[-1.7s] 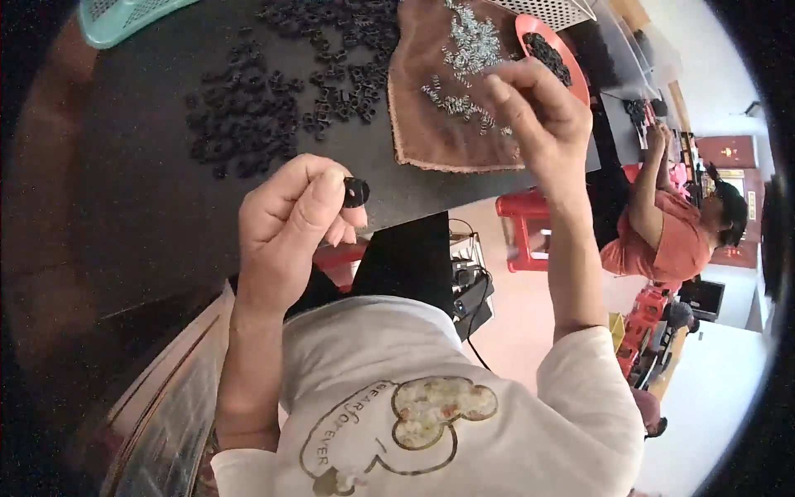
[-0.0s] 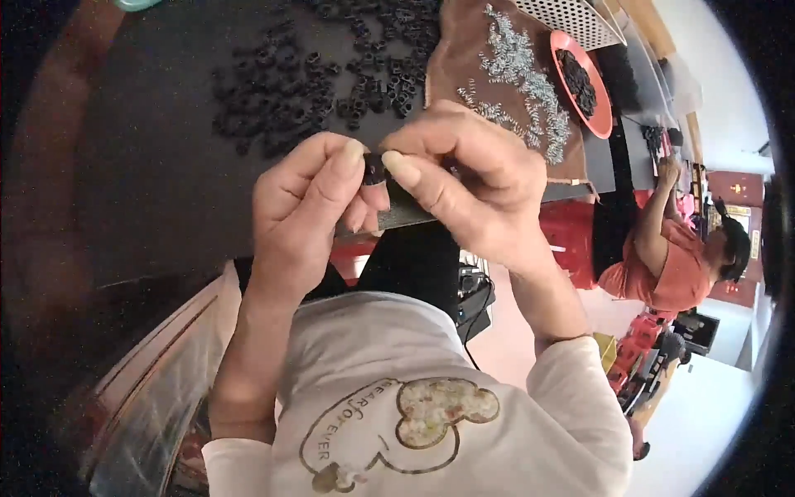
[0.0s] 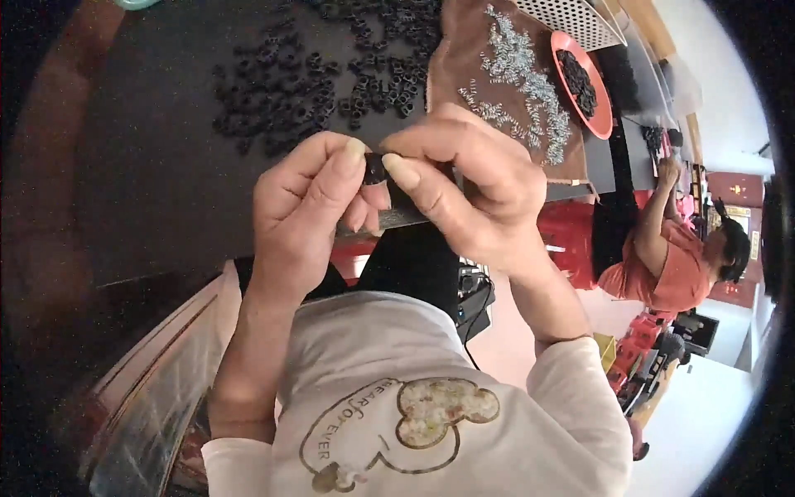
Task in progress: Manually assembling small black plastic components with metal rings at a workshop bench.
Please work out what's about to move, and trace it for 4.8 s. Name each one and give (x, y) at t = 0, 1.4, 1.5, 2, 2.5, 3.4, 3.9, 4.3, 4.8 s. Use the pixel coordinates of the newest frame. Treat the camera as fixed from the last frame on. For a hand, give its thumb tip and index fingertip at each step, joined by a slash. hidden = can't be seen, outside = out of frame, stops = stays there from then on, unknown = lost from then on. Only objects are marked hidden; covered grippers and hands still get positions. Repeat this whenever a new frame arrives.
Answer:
black plastic housing: (374, 168) (404, 187) (407, 189) (411, 180) (407, 175) (372, 148) (378, 151) (384, 156) (384, 162)
left hand: (347, 148)/(378, 169) (381, 178)/(394, 189) (383, 180)/(395, 194) (389, 172)/(400, 185) (389, 166)/(398, 184) (344, 141)/(372, 153) (350, 144)/(376, 154) (358, 145)/(382, 159) (362, 154)/(382, 168)
right hand: (394, 174)/(394, 152) (353, 65)/(334, 46) (355, 56)/(336, 37) (325, 49)/(315, 38) (337, 46)/(329, 27) (432, 151)/(418, 137) (419, 152)/(412, 138) (420, 154)/(409, 136) (416, 154)/(403, 135)

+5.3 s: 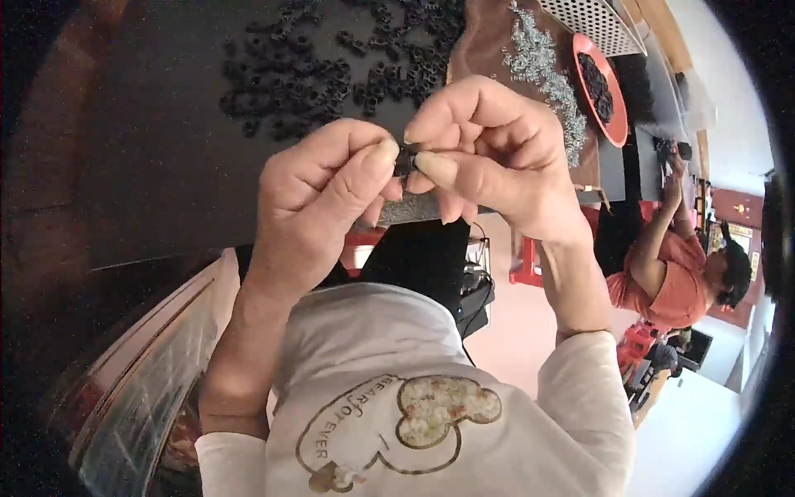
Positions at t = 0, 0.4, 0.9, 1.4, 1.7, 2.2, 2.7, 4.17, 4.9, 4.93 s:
black plastic housing: (401, 162) (402, 165) (396, 148) (424, 169) (427, 169) (464, 159) hidden hidden hidden hidden
small black plastic insert: (412, 157) (410, 157) (402, 141) (428, 147) (431, 148) (476, 144) hidden hidden hidden hidden
left hand: (382, 148)/(399, 163) (386, 153)/(399, 165) (365, 137)/(386, 156) (403, 157)/(415, 184) (409, 162)/(424, 180) (417, 170)/(427, 184) (401, 159)/(414, 191) (421, 175)/(416, 209) (396, 143)/(402, 139) (391, 141)/(401, 140)
right hand: (435, 163)/(421, 135) (427, 169)/(415, 139) (417, 139)/(411, 148) (409, 207)/(437, 133) (419, 193)/(442, 134) (444, 186)/(464, 136) (614, 104)/(616, 90) (361, 23)/(365, 3) (422, 167)/(413, 125) (431, 169)/(420, 125)

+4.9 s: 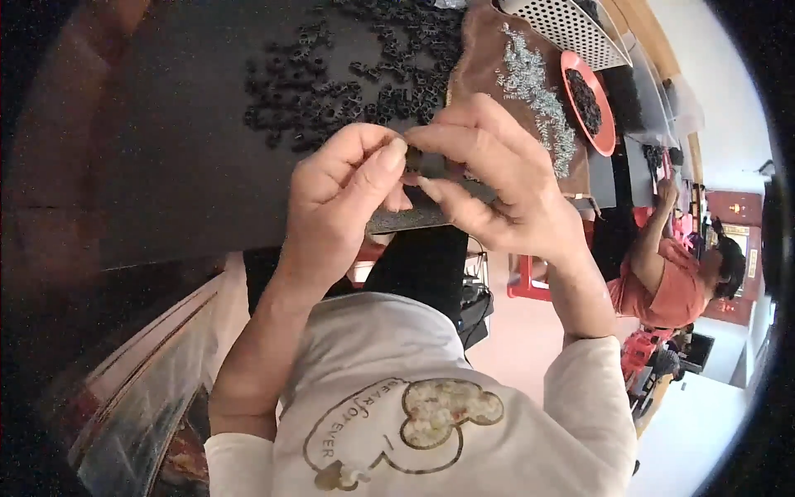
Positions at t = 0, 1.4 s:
black plastic housing: (412, 159) (406, 178)
left hand: (405, 154)/(412, 154) (388, 158)/(414, 180)
right hand: (439, 179)/(430, 140) (515, 124)/(513, 118)

